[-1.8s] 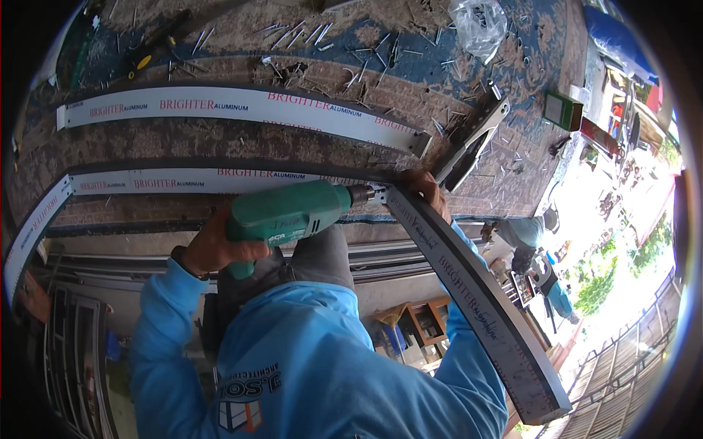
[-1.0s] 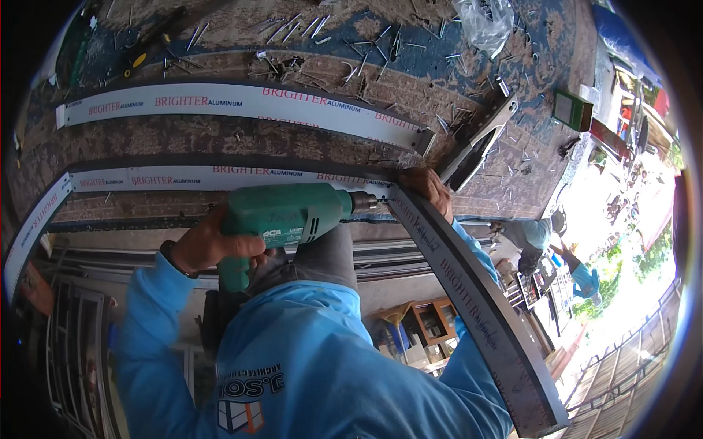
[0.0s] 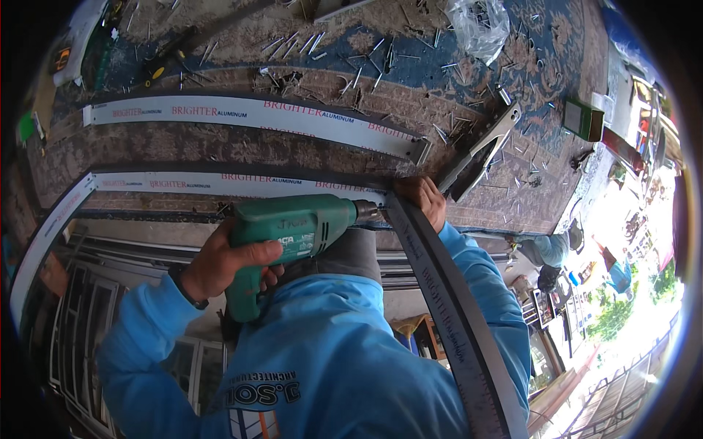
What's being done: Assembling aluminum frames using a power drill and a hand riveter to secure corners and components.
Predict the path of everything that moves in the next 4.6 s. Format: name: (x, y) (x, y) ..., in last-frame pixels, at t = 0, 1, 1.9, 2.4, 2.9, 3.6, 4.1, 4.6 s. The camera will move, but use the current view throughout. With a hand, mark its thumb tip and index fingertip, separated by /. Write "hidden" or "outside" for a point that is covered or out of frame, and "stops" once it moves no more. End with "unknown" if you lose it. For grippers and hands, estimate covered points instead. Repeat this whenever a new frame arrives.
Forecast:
green power drill: (288, 228) (278, 239) outside stops
metal hand riveter: (484, 148) (484, 148) (507, 128) (213, 155) (325, 158) (350, 142) (318, 214) (354, 211)
small blind rivet: hidden hidden hidden hidden (487, 20) (545, 90) hidden hidden
left hand: (279, 248)/(286, 232) (263, 284)/(274, 230) (368, 44)/outside (259, 193)/(209, 105) (360, 217)/(322, 100) (382, 210)/(361, 82) (335, 220)/(325, 191) (363, 220)/(353, 195)
right hand: (397, 202)/(402, 188) (405, 197)/(402, 182) (495, 144)/(495, 138) (386, 91)/(372, 81) (540, 70)/(523, 20) (593, 125)/(598, 104) (431, 215)/(455, 173) (391, 203)/(401, 182)

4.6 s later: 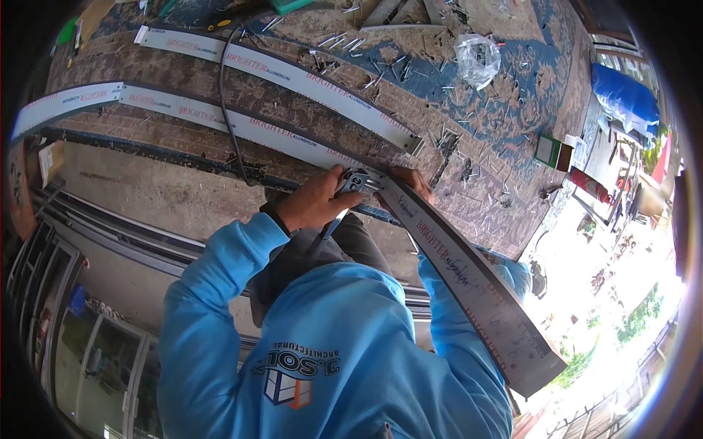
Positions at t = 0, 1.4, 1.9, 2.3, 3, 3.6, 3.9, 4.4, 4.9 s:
green power drill: (290, 4) (290, 4) (290, 4) (290, 4) outside (266, 130) (295, 172) (300, 165) (295, 165)
metal hand riveter: (349, 192) (339, 201) (260, 193) (331, 79) (463, 127) stops
left hand: (358, 197)/(350, 178) (329, 233)/(340, 226) (254, 230)/(237, 225) (297, 115)/(309, 79) outside (228, 141)/(251, 123) (270, 176)/(282, 164) (278, 159)/(290, 157) (277, 152)/(288, 161)
right hand: (382, 192)/(394, 174) (385, 189)/(390, 173) (385, 183)/(386, 171) (391, 187)/(395, 172) (382, 237)/(393, 234) (381, 198)/(393, 182) (384, 198)/(395, 181) stops

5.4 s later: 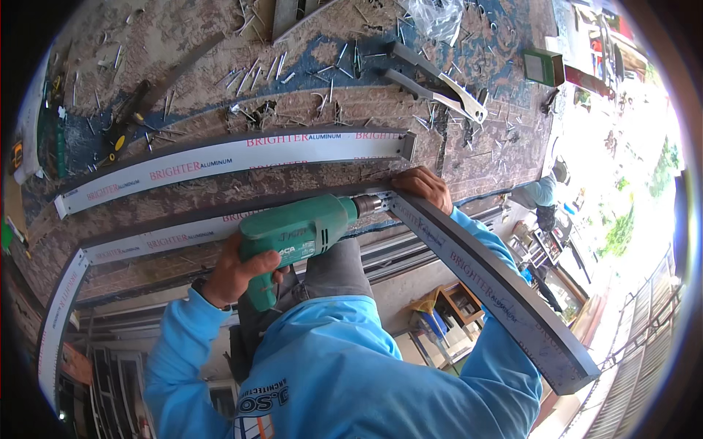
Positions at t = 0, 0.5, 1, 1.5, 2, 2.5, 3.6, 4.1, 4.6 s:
green power drill: (294, 232) (296, 228) (300, 225) (314, 232) (334, 252) (278, 279) (170, 26) stops
metal hand riveter: (446, 89) (446, 89) (446, 89) (446, 89) (446, 89) (446, 89) (518, 97) (253, 255) (354, 190)
left hand: (277, 256)/(285, 232) (280, 254)/(288, 232) (290, 247)/(294, 230) (301, 262)/(299, 235) (329, 287)/(324, 221) (256, 314)/(245, 245) (488, 116)/(472, 92) (285, 265)/(258, 241) (366, 205)/(348, 180)
right hand: (394, 202)/(398, 185) (393, 204)/(397, 185) (394, 203)/(396, 184) (393, 204)/(396, 185) (397, 197)/(395, 182) (392, 187)/(388, 175) (435, 157)/(436, 153) (338, 61)/(338, 57) (421, 96)/(415, 68)

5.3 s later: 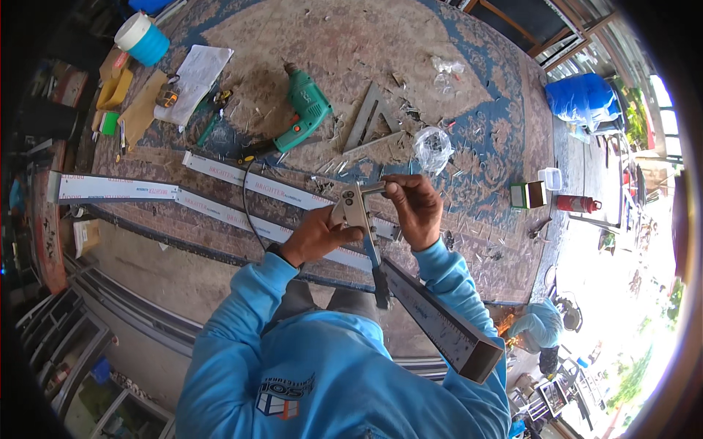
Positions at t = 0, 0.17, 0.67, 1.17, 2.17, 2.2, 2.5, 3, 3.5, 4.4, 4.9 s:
green power drill: (309, 103) (309, 103) (309, 103) (309, 103) (309, 103) (309, 103) (309, 103) (309, 103) (310, 99) (385, 381) (454, 324)
metal hand riveter: (358, 222) (345, 214) (351, 279) (359, 276) (355, 281) (355, 281) (314, 264) (371, 182) (459, 221) stops
left hand: (364, 235)/(361, 223) (354, 228)/(353, 209) (354, 279)/(350, 271) (364, 278)/(360, 271) (357, 303)/(358, 308) (360, 304)/(360, 312) (326, 288)/(317, 293) (373, 220)/(389, 197) (324, 135)/(303, 95) (305, 341)/(293, 313) (372, 271)/(380, 258)
right hand: (392, 185)/(394, 181) (395, 192)/(396, 199) (391, 284)/(398, 261) (387, 276)/(389, 261) (388, 273)/(391, 262) (388, 273)/(391, 262) (389, 271)/(389, 260) (412, 283)/(406, 274) (361, 387)/(363, 391) (391, 388)/(392, 352) (462, 327)/(453, 316)

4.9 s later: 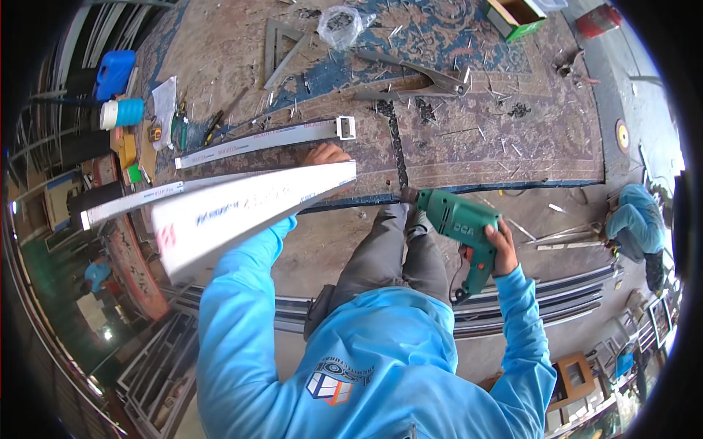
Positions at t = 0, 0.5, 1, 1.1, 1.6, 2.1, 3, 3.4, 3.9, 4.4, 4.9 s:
green power drill: (461, 223) (437, 180) (437, 173) (438, 172) (436, 170) (435, 166) (429, 165) (418, 148) (540, 140) (538, 131) (538, 131)
metal hand riveter: (426, 80) (426, 80) (426, 80) (426, 80) (426, 80) (426, 80) (426, 80) (426, 80) (426, 80) (399, 59) (184, 123)
left hand: (350, 182)/(350, 165) (348, 183)/(348, 167) (347, 185)/(349, 166) (347, 187)/(349, 166) (345, 182)/(350, 168) (346, 183)/(350, 168) (345, 183)/(348, 168) (345, 185)/(347, 169) (355, 110)/(363, 97) (371, 88)/(370, 75) (201, 125)/(202, 125)
right hand: (489, 228)/(477, 214) (469, 181)/(457, 182) (456, 178)/(452, 183) (451, 183)/(451, 185) (452, 184)/(452, 185) (450, 182)/(451, 181) (445, 192)/(443, 183) (442, 185)/(438, 150) (560, 158)/(532, 155) (471, 153)/(480, 158) (312, 86)/(322, 83)

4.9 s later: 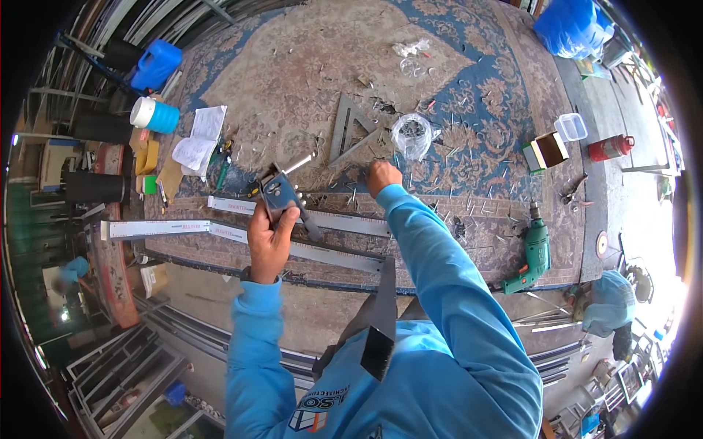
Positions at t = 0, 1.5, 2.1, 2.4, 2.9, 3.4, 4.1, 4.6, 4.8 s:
metal hand riveter: (283, 200) (485, 245) (416, 291) (415, 289) (419, 290) (409, 299) (411, 295) (470, 304) (505, 314)
left hand: (295, 205)/(290, 202) (368, 238)/(374, 221) (377, 276)/(382, 256) (380, 270)/(385, 256) (383, 268)/(387, 255) (385, 271)/(388, 255) (381, 271)/(387, 254) (388, 271)/(388, 257) (390, 273)/(390, 252)
right hand: (366, 175)/(374, 174) (483, 240)/(480, 230) (412, 277)/(404, 281) (409, 279)/(401, 278) (432, 279)/(400, 285) (395, 311)/(391, 317) (399, 319)/(387, 317) (475, 331)/(482, 323) (513, 343)/(525, 326)

